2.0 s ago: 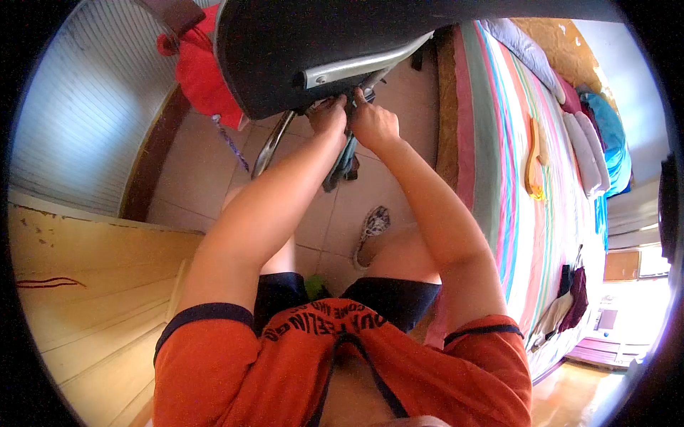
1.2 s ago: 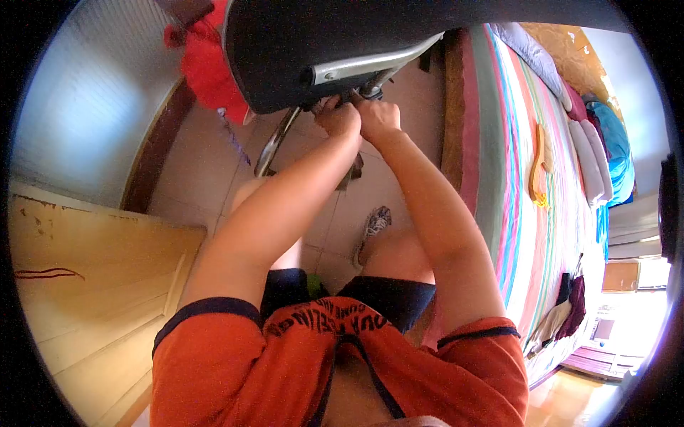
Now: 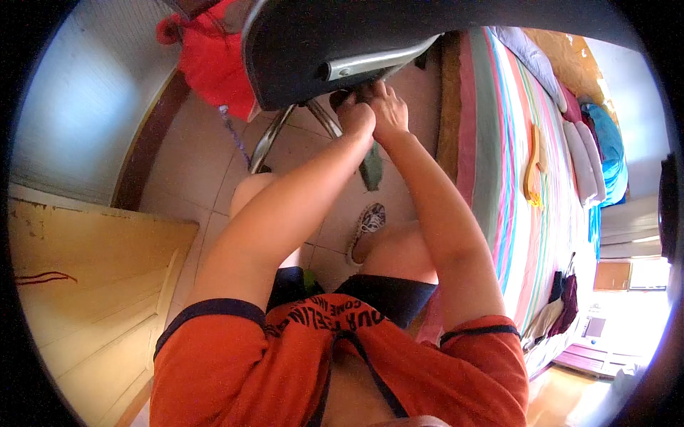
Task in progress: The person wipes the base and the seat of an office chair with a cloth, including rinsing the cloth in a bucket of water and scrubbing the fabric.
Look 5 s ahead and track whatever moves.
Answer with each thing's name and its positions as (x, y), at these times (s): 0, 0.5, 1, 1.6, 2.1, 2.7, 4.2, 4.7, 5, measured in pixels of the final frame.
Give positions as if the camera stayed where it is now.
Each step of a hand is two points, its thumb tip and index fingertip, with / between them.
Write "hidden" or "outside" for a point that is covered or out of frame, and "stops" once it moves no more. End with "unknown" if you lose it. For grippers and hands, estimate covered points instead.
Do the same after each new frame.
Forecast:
dark green cloth: (371, 163) (367, 162) (388, 95) (385, 100) (388, 112) (386, 120) (376, 98) (371, 97) (370, 124)
left hand: (360, 101)/(359, 86) (365, 98)/(372, 89) (385, 110)/(392, 99) (384, 111)/(385, 105) (388, 105)/(388, 100) (385, 115)/(384, 109) (363, 84)/(366, 88) (354, 87)/(358, 95) (349, 87)/(340, 102)
right hand: (367, 103)/(364, 85) (370, 104)/(366, 88) (393, 86)/(396, 80) (388, 85)/(386, 86) (401, 74)/(391, 72) (391, 87)/(390, 84) (380, 78)/(378, 71) (364, 110)/(370, 94) (378, 85)/(379, 76)

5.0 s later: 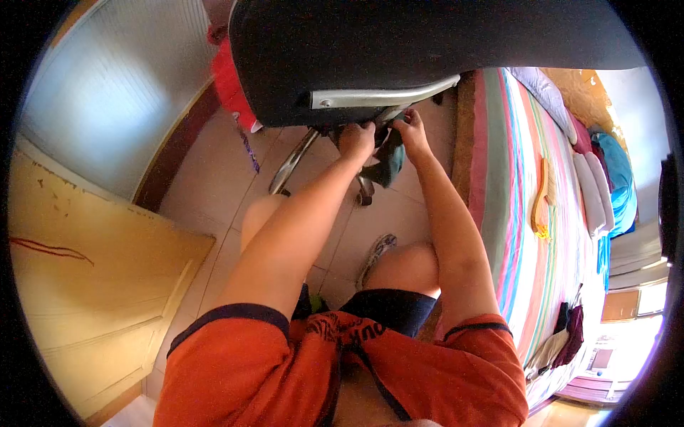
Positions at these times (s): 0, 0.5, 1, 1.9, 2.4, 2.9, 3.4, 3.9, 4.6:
dark green cloth: (387, 156) (379, 145) (371, 159) (403, 157) (381, 129) (458, 90) (380, 101) (433, 135) (340, 166)
left hand: (369, 119)/(360, 133) (361, 122)/(352, 128) (362, 121)/(361, 133) (405, 139)/(403, 147) (341, 127)/(338, 127) (323, 98)/(309, 114) (322, 112)/(311, 117) (313, 93)/(309, 111) (271, 86)/(274, 102)
right hand: (395, 119)/(397, 111) (385, 124)/(383, 121) (395, 121)/(390, 120) (415, 149)/(404, 145) (372, 136)/(390, 127) (453, 86)/(463, 92) (357, 105)/(389, 107) (442, 125)/(453, 118) (334, 173)/(350, 160)

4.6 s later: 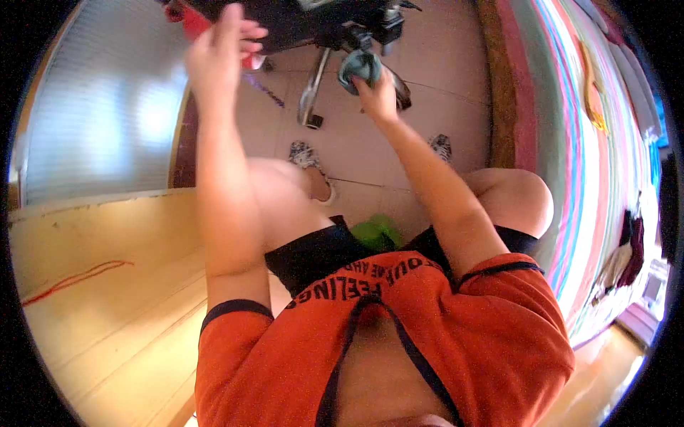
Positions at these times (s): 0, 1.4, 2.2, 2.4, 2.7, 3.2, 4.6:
dark green cloth: (359, 69) (393, 130) (396, 124) (396, 126) (380, 130) (341, 123) (276, 112)
left hand: (233, 10)/(249, 25) (221, 10)/(234, 38) (217, 10)/(228, 39) (218, 9)/(230, 37) (225, 10)/(236, 34) outside/(257, 26) (112, 233)/(92, 233)
right hand: (355, 78)/(368, 60) (401, 103)/(410, 99) (406, 100)/(413, 99) (420, 104)/(416, 105) (376, 138)/(383, 129) (339, 126)/(337, 113) (263, 110)/(243, 94)

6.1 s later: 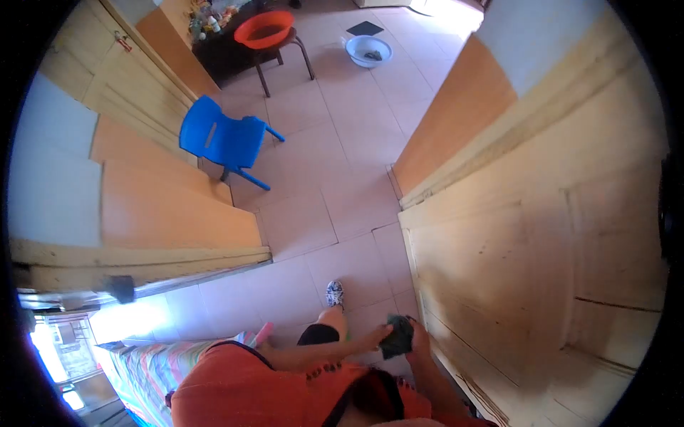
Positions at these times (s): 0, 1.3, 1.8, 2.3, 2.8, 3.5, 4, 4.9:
dark green cloth: (397, 336) (264, 9) (266, 33) (261, 31) (265, 34) (274, 27) stops
left hand: (391, 324)/(390, 330) (239, 11)/(251, 12) (265, 40)/(254, 42) (258, 41)/(263, 38) (261, 35)/(263, 39) (268, 34)/(272, 37) (263, 35)/(266, 38) (271, 36)/(274, 39)
right hand: (411, 319)/(404, 316) (273, 1)/(277, 4) (269, 31)/(267, 24) (254, 23)/(257, 25) (266, 31)/(262, 31) (263, 27)/(262, 30) (264, 25)/(264, 30) (269, 24)/(264, 27)

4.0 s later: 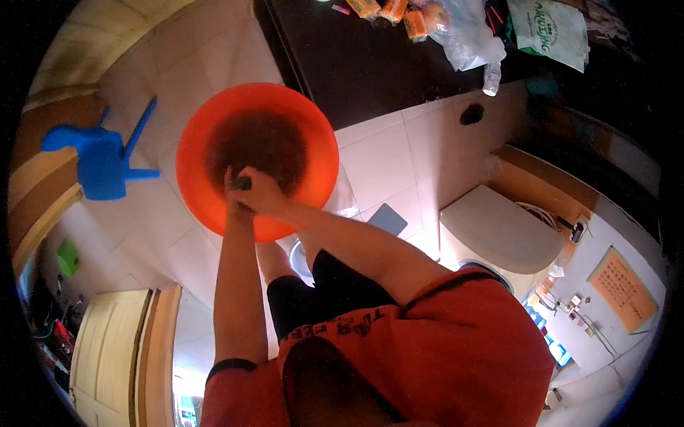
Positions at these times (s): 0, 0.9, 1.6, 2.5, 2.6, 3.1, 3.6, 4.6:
dark green cloth: (243, 184) (244, 193) (258, 195) (253, 192) (255, 188) (256, 186) (244, 192) (243, 207)
left hand: (241, 166)/(250, 161) (234, 191)/(243, 184) (249, 184)/(246, 177) (243, 189)/(234, 186) (237, 185)/(237, 184) (244, 174)/(251, 170) (219, 181)/(231, 173) (234, 182)/(246, 174)
right hand: (237, 192)/(241, 179) (255, 192)/(253, 173) (369, 204)/(364, 187) (285, 150)/(289, 153) (272, 153)/(279, 150) (249, 161)/(255, 156) (227, 197)/(232, 186) (223, 226)/(229, 217)

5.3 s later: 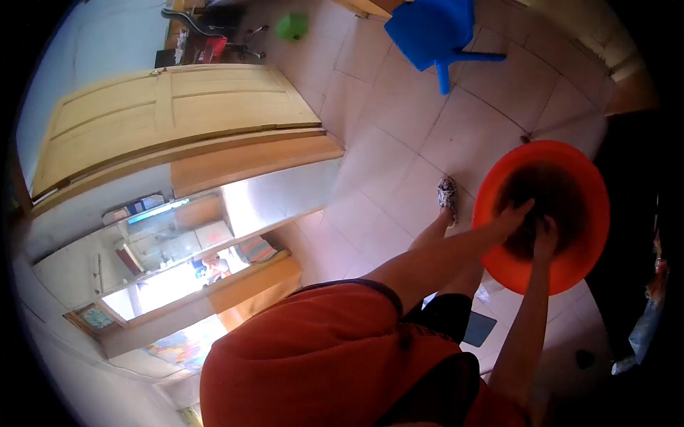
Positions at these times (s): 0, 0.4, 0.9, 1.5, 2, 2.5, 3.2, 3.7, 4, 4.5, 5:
dark green cloth: (526, 230) (522, 238) (532, 234) (532, 223) (531, 237) (525, 245) (531, 251) (538, 257) (533, 257) (533, 246) hidden
left hand: (527, 200)/(523, 200) (529, 219)/(526, 217) (507, 220)/(512, 208) (530, 204)/(536, 217) (534, 222)/(532, 220) (529, 219)/(535, 225) (543, 224)/(540, 221) (550, 228)/(543, 241) (538, 231)/(538, 237) (537, 254)/(540, 243) (517, 292)/(521, 288)
right hand: (540, 222)/(544, 218) (548, 222)/(548, 224) (572, 266)/(566, 262) (529, 225)/(535, 222) (549, 228)/(554, 234) (517, 234)/(522, 235) (523, 253)/(538, 246) (562, 248)/(554, 239) (556, 248)/(555, 242) (542, 232)/(533, 235) (508, 247)/(513, 249)

